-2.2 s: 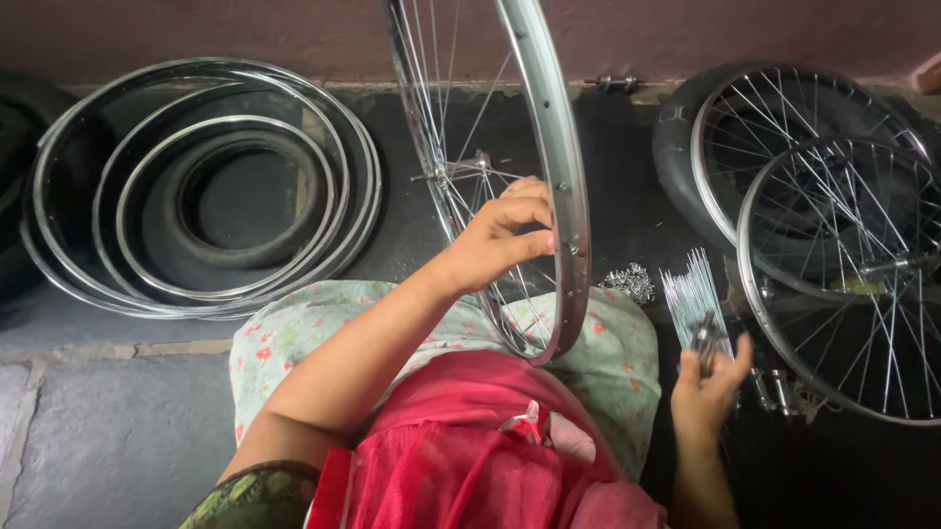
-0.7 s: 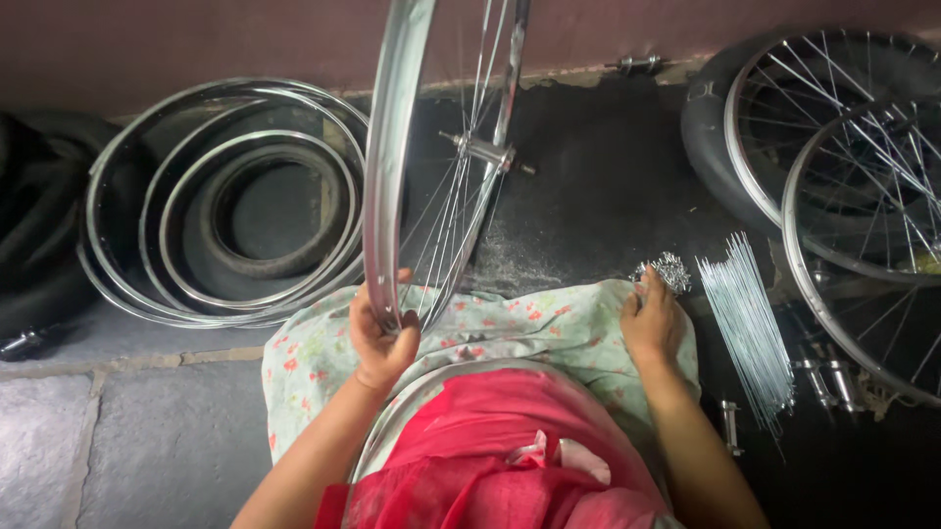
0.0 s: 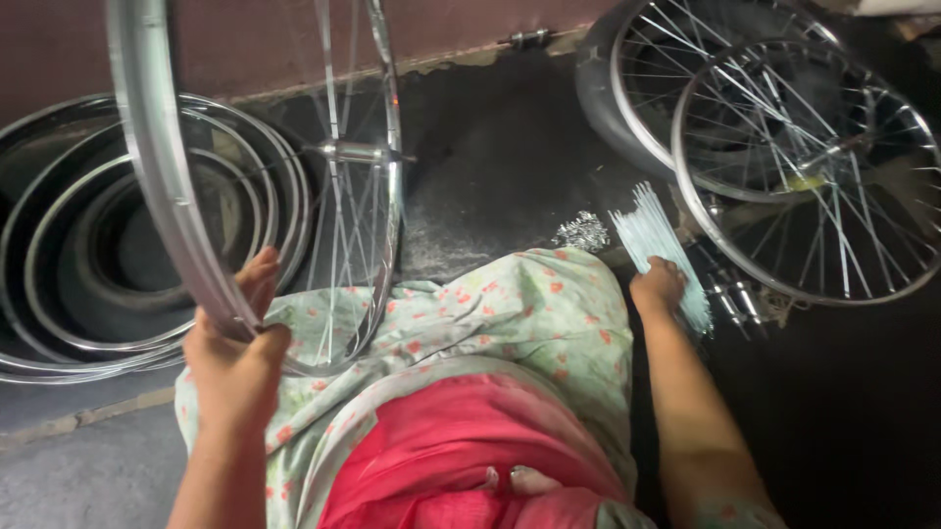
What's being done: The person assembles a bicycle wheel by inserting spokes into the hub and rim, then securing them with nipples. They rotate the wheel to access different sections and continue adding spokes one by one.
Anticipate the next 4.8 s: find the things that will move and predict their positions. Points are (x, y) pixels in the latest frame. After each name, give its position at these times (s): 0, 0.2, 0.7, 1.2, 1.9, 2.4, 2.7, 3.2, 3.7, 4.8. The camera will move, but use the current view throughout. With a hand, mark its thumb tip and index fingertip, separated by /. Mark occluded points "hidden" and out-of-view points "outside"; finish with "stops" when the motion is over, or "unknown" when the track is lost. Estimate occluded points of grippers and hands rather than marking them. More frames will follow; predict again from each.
partly laced silver bicycle wheel: (331, 153) (321, 149) (378, 149) (350, 152) (331, 143) (341, 149) (346, 150) (359, 149) (381, 154) (387, 173)
thin steel spoke: hidden hidden hidden hidden (495, 159) (482, 162) (486, 163) (454, 160) (425, 160) (303, 169)
left hand: (277, 335)/(264, 264) (272, 342)/(258, 274) (314, 321)/(306, 242) (267, 328)/(237, 251) (176, 307)/(133, 221) (175, 325)/(129, 243) (185, 328)/(143, 242) (238, 335)/(196, 254) (167, 299)/(246, 225) (209, 184)/(210, 183)
right hand: (638, 269)/(651, 251) (647, 292)/(668, 281) (671, 282)/(677, 282) (663, 239)/(665, 225) (532, 157)/(512, 153) (512, 163)/(499, 159) (513, 163)/(498, 158) (491, 159)/(479, 158) (434, 168)/(426, 144) (440, 182)/(435, 149)

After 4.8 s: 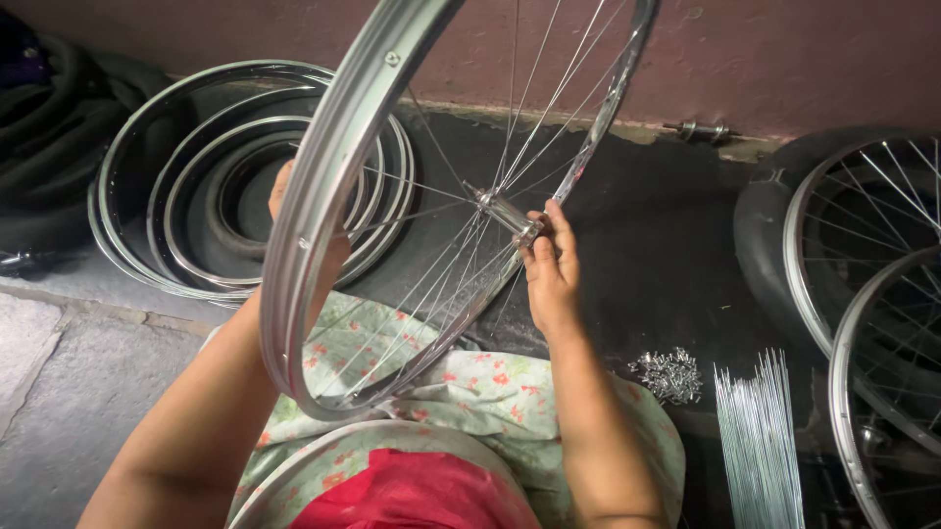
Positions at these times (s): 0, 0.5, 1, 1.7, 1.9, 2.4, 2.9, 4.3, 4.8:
partly laced silver bicycle wheel: (493, 210) (489, 206) (492, 205) (486, 202) (480, 205) (495, 223) (524, 228) (515, 188) (521, 202)
thin steel spoke: (412, 182) (426, 178) (447, 175) (397, 213) (383, 223) hidden hidden hidden hidden
left hand: (325, 167)/(329, 166) (386, 138)/(330, 138) (430, 134)/(418, 104) (305, 198)/(325, 164) (251, 262)/(278, 225) (286, 326)/(294, 311) (338, 285)/(351, 259) (486, 256)/(504, 182) (509, 306)/(547, 285)
right hand: (540, 240)/(550, 206) (524, 244)/(522, 213) (526, 243)/(519, 218) (526, 241)/(519, 214) (516, 245)/(513, 218) (604, 284)/(624, 255) (650, 330)/(668, 329) (541, 363)/(534, 358) (481, 407)/(475, 401)

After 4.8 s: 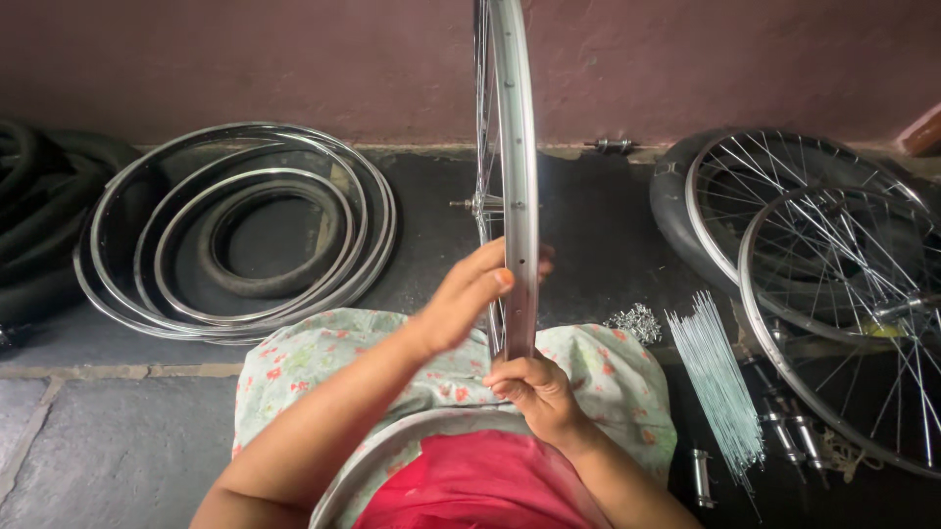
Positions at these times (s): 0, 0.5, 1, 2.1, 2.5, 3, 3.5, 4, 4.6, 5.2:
partly laced silver bicycle wheel: (503, 203) (532, 207) (524, 206) (511, 205) stops
left hand: (512, 280)/(537, 259) (543, 284)/(551, 274) (563, 275)/(566, 276) (546, 262)/(557, 258) (540, 262)/(557, 258) (539, 260)/(553, 259) (544, 259)/(557, 257) (544, 257)/(562, 260) (539, 262)/(560, 256) (536, 258)/(549, 259)
right hand: (495, 385)/(488, 382) (518, 401)/(514, 400) (520, 396)/(514, 395) (568, 277)/(564, 264) (555, 272)/(551, 258) (543, 279)/(545, 267) (546, 282)/(541, 269) (554, 300)/(558, 272) (518, 358)/(555, 327) (511, 356)/(542, 325)

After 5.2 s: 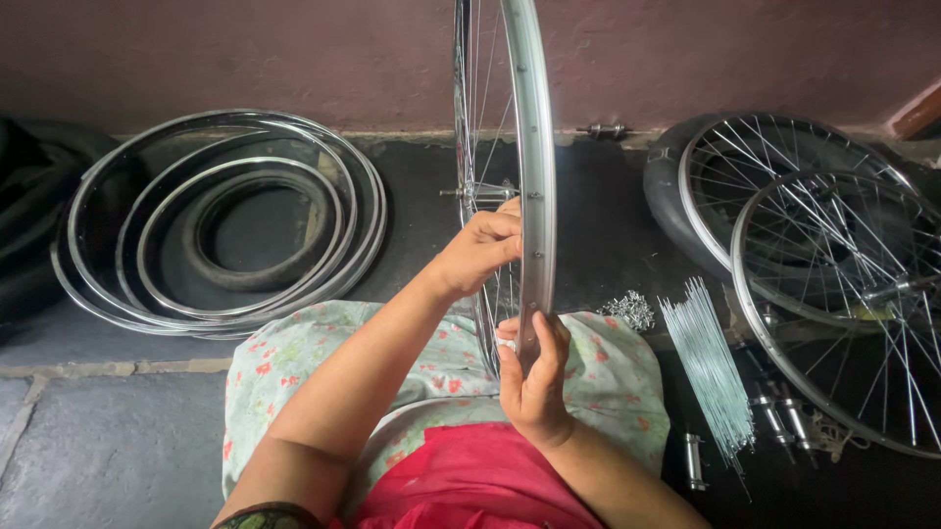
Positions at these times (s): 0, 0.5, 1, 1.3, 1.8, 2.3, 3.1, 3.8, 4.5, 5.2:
partly laced silver bicycle wheel: (501, 193) (501, 193) (483, 182) (470, 178) (467, 184) (448, 168) (435, 163) (427, 168) (440, 178) (420, 184)
left hand: (529, 247)/(542, 248) (531, 250)/(546, 250) (479, 237)/(464, 185) (404, 231)/(399, 174) (391, 308)/(376, 286) (344, 288)/(336, 243) (331, 284)/(318, 241) (324, 298)/(311, 256) (363, 294)/(322, 231) (311, 280)/(300, 198)
right hand: (505, 346)/(536, 315) (505, 347)/(529, 317) (444, 332)/(456, 281) (481, 347)/(482, 299) (704, 402)/(741, 393) (706, 396)/(733, 400) (706, 398)/(726, 403) (728, 405)/(735, 414) (739, 412)/(739, 417) (643, 339)/(648, 322)

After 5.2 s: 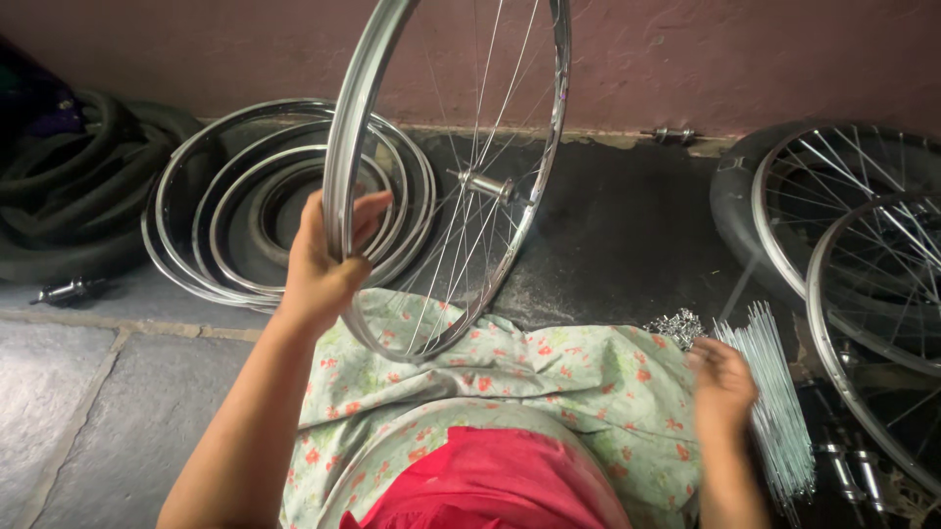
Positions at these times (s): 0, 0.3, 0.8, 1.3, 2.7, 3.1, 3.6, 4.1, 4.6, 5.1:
partly laced silver bicycle wheel: (470, 181) (499, 190) (502, 192) (490, 188) (491, 181) (485, 181) (486, 182) (488, 182) (503, 188) (515, 186)
thin steel spoke: (720, 326) (611, 320) (612, 329) (613, 327) (585, 255) (568, 243) (568, 242) (562, 231) (537, 199) (543, 193)
left hand: (358, 266)/(354, 187) (381, 294)/(384, 233) (371, 302)/(372, 239) (359, 297)/(355, 227) (324, 238)/(320, 176) (316, 244)/(313, 176) (318, 247)/(318, 181) (324, 247)/(323, 183) (356, 264)/(359, 199) (409, 293)/(407, 240)
right hand: (693, 360)/(701, 343) (609, 342)/(615, 337) (612, 347)/(611, 337) (613, 347)/(611, 333) (663, 329)/(641, 304) (641, 306)/(617, 285) (636, 301)/(616, 283) (626, 282)/(607, 268) (592, 214)/(587, 217) (540, 204)/(556, 187)

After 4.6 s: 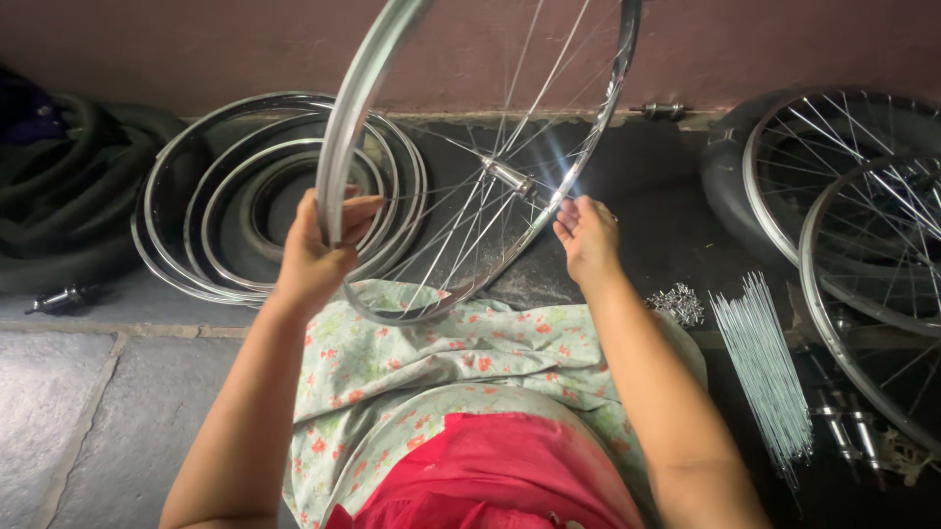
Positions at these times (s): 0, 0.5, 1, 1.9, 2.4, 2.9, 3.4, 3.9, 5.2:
partly laced silver bicycle wheel: (494, 172) (506, 170) (512, 175) (518, 167) (509, 177) (512, 178) (511, 179) (510, 177) (503, 173)
thin steel spoke: (529, 182) (535, 177) (542, 179) (546, 176) (535, 182) (521, 180) (459, 177) (458, 173) (463, 139)
left hand: (351, 256)/(350, 190) (405, 282)/(401, 230) (444, 300)/(421, 251) (233, 289)/(224, 267) (412, 197)/(424, 185) (433, 160)/(445, 154) (364, 156)/(375, 162) (368, 153)/(367, 156) (497, 91)/(412, 61)
right hand: (585, 195)/(580, 198) (532, 188)/(547, 170) (534, 188)/(549, 172) (540, 183)/(553, 172) (532, 191)/(550, 177) (536, 193)/(571, 178) (532, 194)/(561, 178) (532, 192)/(550, 178) (520, 188)/(537, 176)

